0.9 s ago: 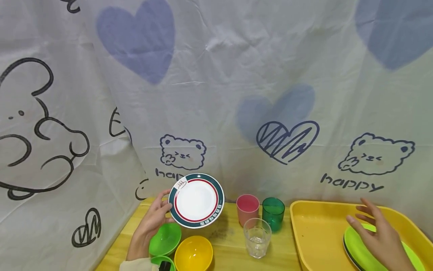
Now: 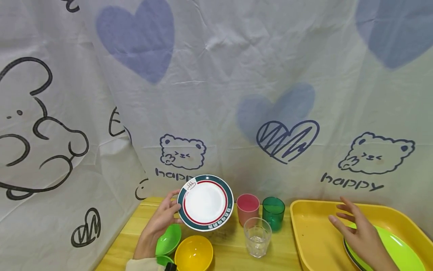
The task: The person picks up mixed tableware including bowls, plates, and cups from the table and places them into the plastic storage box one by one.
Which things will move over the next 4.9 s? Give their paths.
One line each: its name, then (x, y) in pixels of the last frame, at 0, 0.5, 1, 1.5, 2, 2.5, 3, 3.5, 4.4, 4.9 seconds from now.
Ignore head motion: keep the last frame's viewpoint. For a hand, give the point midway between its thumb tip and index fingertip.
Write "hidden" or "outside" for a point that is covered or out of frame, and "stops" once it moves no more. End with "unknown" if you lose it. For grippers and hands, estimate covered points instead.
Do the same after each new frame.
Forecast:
white plate with teal and red rim: (206, 202) (211, 204) (217, 207) (223, 211) (228, 213) (233, 217) (238, 220) (242, 225) (249, 229) (253, 231)
left hand: (182, 194) (187, 195) (193, 196) (199, 198) (203, 198) (208, 201) (212, 203) (216, 205) (223, 208) (226, 210)
right hand: (328, 201) (321, 201) (314, 202) (303, 204) (295, 207) (289, 209) (283, 211) (277, 213) (269, 218) (269, 220)

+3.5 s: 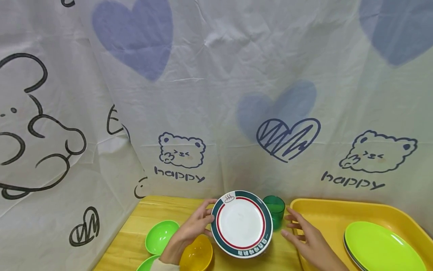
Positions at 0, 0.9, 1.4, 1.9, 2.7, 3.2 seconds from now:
white plate with teal and red rim: (242, 224) (249, 228) (253, 230) (257, 229) (273, 226) (309, 221)
left hand: (216, 204) (222, 207) (226, 208) (229, 209) (225, 208) (201, 200)
right hand: (277, 213) (269, 217) (269, 219) (274, 218) (291, 209) (327, 204)

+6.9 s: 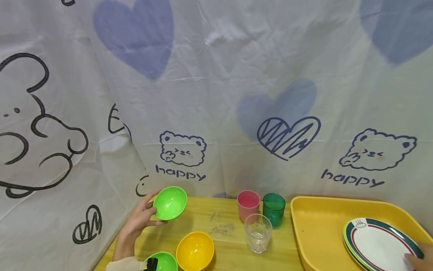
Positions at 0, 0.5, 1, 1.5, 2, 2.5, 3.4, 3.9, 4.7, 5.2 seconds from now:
green plastic bowl: (170, 203) (173, 202) (176, 201) (183, 202) (187, 202) (191, 203) (200, 206) (205, 208) (216, 213) (221, 216)
left hand: (161, 197) (164, 196) (168, 195) (173, 196) (177, 196) (181, 197) (189, 198) (194, 199) (204, 203) (209, 205)

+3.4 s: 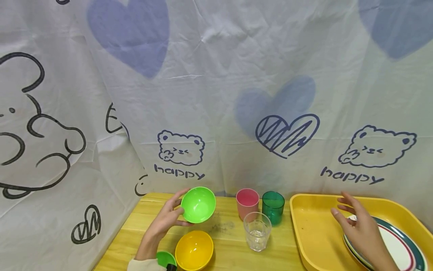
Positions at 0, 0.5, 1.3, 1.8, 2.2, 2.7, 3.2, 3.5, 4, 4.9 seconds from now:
green plastic bowl: (198, 205) (204, 207) (215, 212) (219, 215) (223, 218) (230, 222) (233, 224) (235, 225) (242, 230) (254, 238)
left hand: (188, 197) (193, 198) (203, 202) (208, 203) (211, 205) (218, 209) (221, 210) (223, 211) (228, 214) (239, 220)
right hand: (328, 195) (320, 196) (307, 199) (301, 200) (295, 202) (286, 205) (277, 208) (272, 211) (268, 212) (260, 218)

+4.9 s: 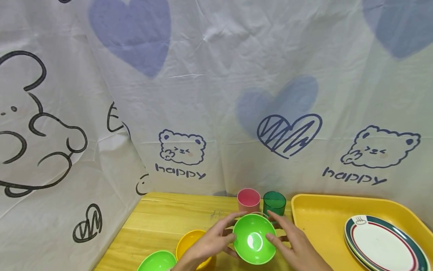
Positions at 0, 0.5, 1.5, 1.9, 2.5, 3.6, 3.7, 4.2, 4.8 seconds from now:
green plastic bowl: (255, 239) (256, 238) (269, 230) (294, 221) (321, 217) (319, 216) stops
green plastic bowl: (157, 263) (157, 263) (157, 263) (157, 263) (157, 263) (159, 265) (158, 265) (155, 260) (161, 237)
left hand: (240, 220) (240, 219) (235, 219) (213, 219) (182, 236) (168, 251) (166, 250) (160, 240) (159, 218)
right hand: (261, 218) (259, 220) (274, 210) (300, 201) (323, 199) (324, 206) (323, 206) (322, 208) (323, 202)

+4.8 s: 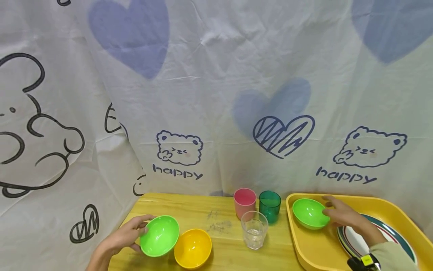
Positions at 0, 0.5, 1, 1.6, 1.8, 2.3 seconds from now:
green plastic bowl: (160, 236) (169, 206) (180, 193) (185, 191) (186, 192) (194, 193)
left hand: (156, 218) (161, 196) (170, 187) (174, 186) (175, 186) (181, 187)
right hand: (316, 201) (320, 193) (318, 187) (315, 186) (312, 186) (307, 185)

